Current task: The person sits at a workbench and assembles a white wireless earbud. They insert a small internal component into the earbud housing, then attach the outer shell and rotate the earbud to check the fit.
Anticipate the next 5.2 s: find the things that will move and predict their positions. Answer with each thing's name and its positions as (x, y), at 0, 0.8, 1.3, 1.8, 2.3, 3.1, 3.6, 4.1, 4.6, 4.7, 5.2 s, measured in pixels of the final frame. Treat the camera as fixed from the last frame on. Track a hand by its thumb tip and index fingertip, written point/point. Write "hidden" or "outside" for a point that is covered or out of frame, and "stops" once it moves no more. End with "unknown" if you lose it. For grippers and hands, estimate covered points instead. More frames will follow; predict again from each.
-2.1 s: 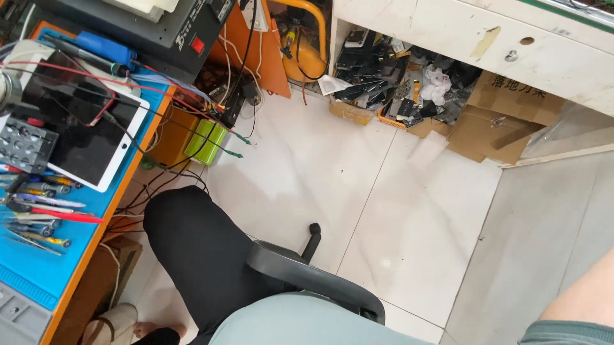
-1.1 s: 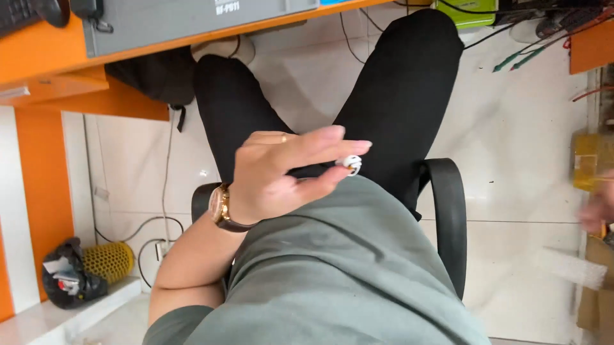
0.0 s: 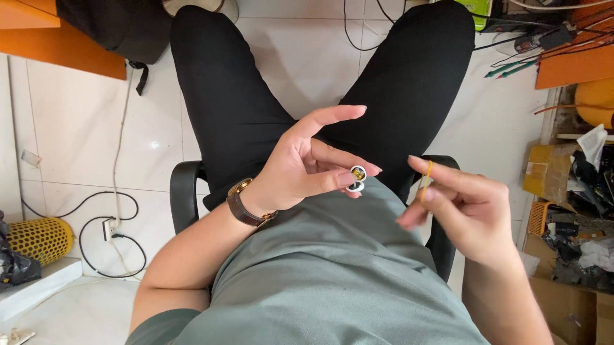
white wireless earbud: (357, 179) (374, 204) (374, 205) (375, 204) (377, 194) (374, 197) (375, 193) (364, 189) (355, 194) (359, 198) (376, 181)
yellow rubber band: (427, 178) (386, 193) (383, 199) (388, 188) (387, 182) (385, 193) (383, 200) (388, 192) (387, 203) (384, 204) (394, 182)
left hand: (356, 176)/(361, 109) (375, 203)/(384, 180) (375, 202)/(378, 203) (375, 202)/(380, 199) (377, 198)/(382, 194) (375, 205)/(375, 203) (372, 201)/(383, 190) (366, 197)/(372, 188) (359, 198)/(358, 182) (363, 202)/(360, 188) (379, 189)/(383, 179)
right hand: (435, 183)/(413, 156) (381, 200)/(384, 193) (381, 196)/(383, 194) (387, 193)/(390, 194) (385, 190)/(388, 189) (388, 191)/(389, 193) (396, 199)/(391, 200) (408, 187)/(407, 204) (436, 201)/(409, 220) (436, 205)/(405, 215) (401, 191)/(400, 191)

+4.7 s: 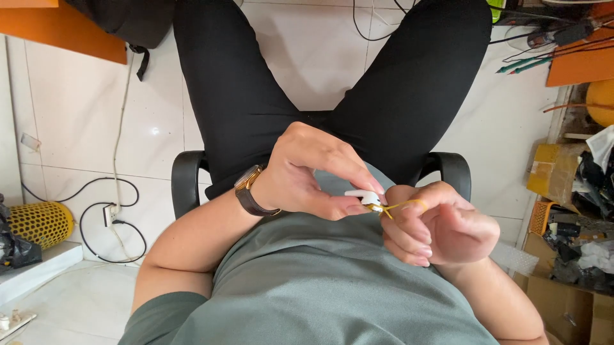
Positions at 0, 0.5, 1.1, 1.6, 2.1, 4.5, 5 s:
white wireless earbud: (367, 198) (386, 180) (392, 177) (388, 178) (386, 174) hidden (418, 13)
yellow rubber band: (394, 206) (403, 182) (405, 174) (400, 170) (411, 154) hidden hidden
left hand: (371, 203)/(370, 188) (388, 189)/(393, 179) (391, 185)/(399, 174) (387, 183)/(393, 176) (387, 177)/(394, 174) unknown
right hand: (448, 208)/(417, 218) (411, 191)/(409, 191) (408, 172)/(411, 174) (406, 170)/(406, 173) (415, 167)/(415, 169) unknown

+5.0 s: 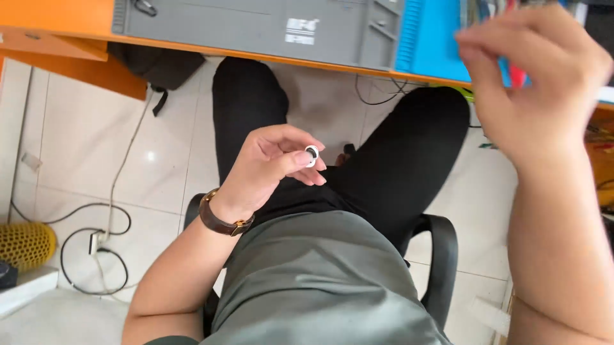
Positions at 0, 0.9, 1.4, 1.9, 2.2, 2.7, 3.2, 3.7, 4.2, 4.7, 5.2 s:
white wireless earbud: (311, 155) (209, 64) (230, 67) (247, 74) (255, 85) (255, 85) (245, 75) (245, 85) (241, 80) (243, 77) (247, 78)
left hand: (311, 155)/(318, 149) (207, 68)/(213, 60) (206, 57)/(233, 63) (234, 87)/(242, 49) (240, 88)/(244, 58) (231, 86)/(251, 64) (226, 71)/(233, 51) (231, 78)/(229, 62) (215, 67)/(224, 47) (223, 71)/(229, 48) (222, 70)/(236, 53)
right hand: (494, 30)/(485, 32) (262, 64)/(249, 49) (250, 71)/(251, 79) (275, 73)/(269, 78) (280, 89)/(265, 85) (278, 95)/(262, 88) (273, 92)/(259, 84) (277, 103)/(264, 93) (276, 100)/(264, 93) (275, 86)/(263, 86) (277, 101)/(262, 89)

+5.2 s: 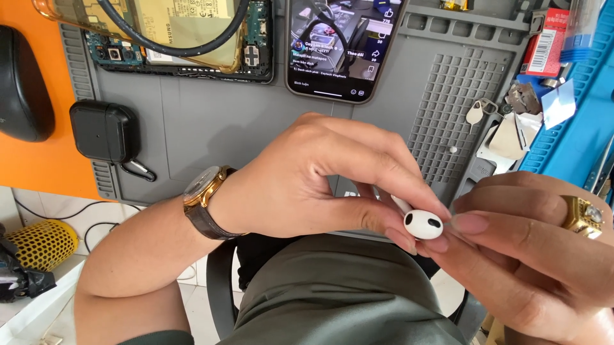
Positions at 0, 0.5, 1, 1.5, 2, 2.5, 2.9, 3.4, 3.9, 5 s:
white wireless earbud: (422, 224) (419, 236) (422, 242) (422, 234) (424, 223) (427, 209) (431, 210) (434, 222) (431, 226) (423, 232)
small round earbud component: hidden hidden hidden hidden hidden hidden hidden (448, 238) (450, 241) (436, 248)
left hand: (406, 228)/(438, 208) (403, 243)/(435, 226) (407, 255)/(436, 233) (405, 249)/(433, 223) (407, 254)/(426, 219) (418, 250)/(448, 155) (429, 238)/(449, 177) (426, 233)/(439, 170) (426, 247)/(434, 192) (416, 222)/(429, 192)
right hand: (439, 251)/(434, 244) (447, 250)/(457, 250) (439, 252)/(446, 250) (446, 264)/(445, 248) (434, 245)/(449, 228) (440, 237)/(469, 212) (438, 234)/(462, 211) (464, 278)/(458, 229) (444, 263)/(461, 241) (436, 273)/(444, 246)

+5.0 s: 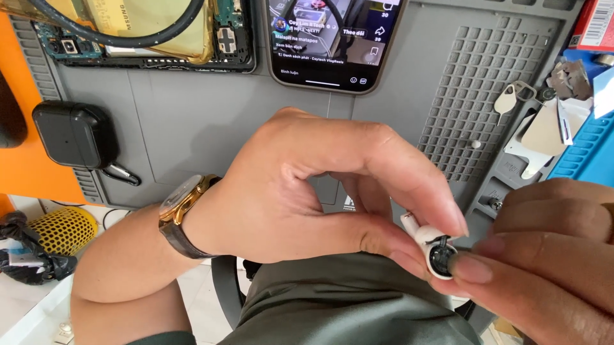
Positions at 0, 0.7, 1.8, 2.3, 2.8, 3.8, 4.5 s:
white wireless earbud: (436, 251) (438, 250) (429, 251) (438, 227) (428, 230) outside (501, 302)
small round earbud component: (452, 263) (458, 262) (446, 261) (448, 237) (436, 242) hidden hidden
left hand: (428, 250)/(445, 214) (431, 270)/(444, 216) (418, 260)/(432, 228) (438, 233)/(399, 171) (403, 201)/(407, 215) (472, 337)/outside (568, 327)/(512, 240)
right hand: (451, 290)/(462, 262) (439, 289)/(467, 268) (464, 329)/(438, 253) (451, 279)/(452, 244) (464, 299)/(444, 242) outside (497, 273)/(469, 256)

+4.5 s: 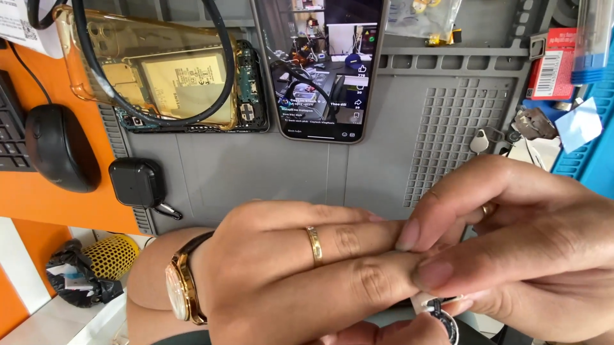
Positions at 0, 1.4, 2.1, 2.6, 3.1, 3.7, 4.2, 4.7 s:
white wireless earbud: (437, 312) (432, 297) (427, 266) (431, 238) (451, 248) (453, 249) (451, 254) (449, 266)
left hand: (439, 319)/(431, 266) (417, 311)/(414, 308) (411, 287)/(413, 254) (426, 248)/(420, 240) (423, 244)/(419, 273) (416, 233)/(433, 262) (419, 229)/(441, 259) (437, 281)/(415, 249)
right hand: (455, 293)/(429, 278) (447, 289)/(416, 259) (449, 264)/(424, 228) (465, 240)/(442, 191) (497, 235)/(478, 169) (478, 260)/(466, 225) (441, 254)/(459, 240) (455, 280)/(464, 255)

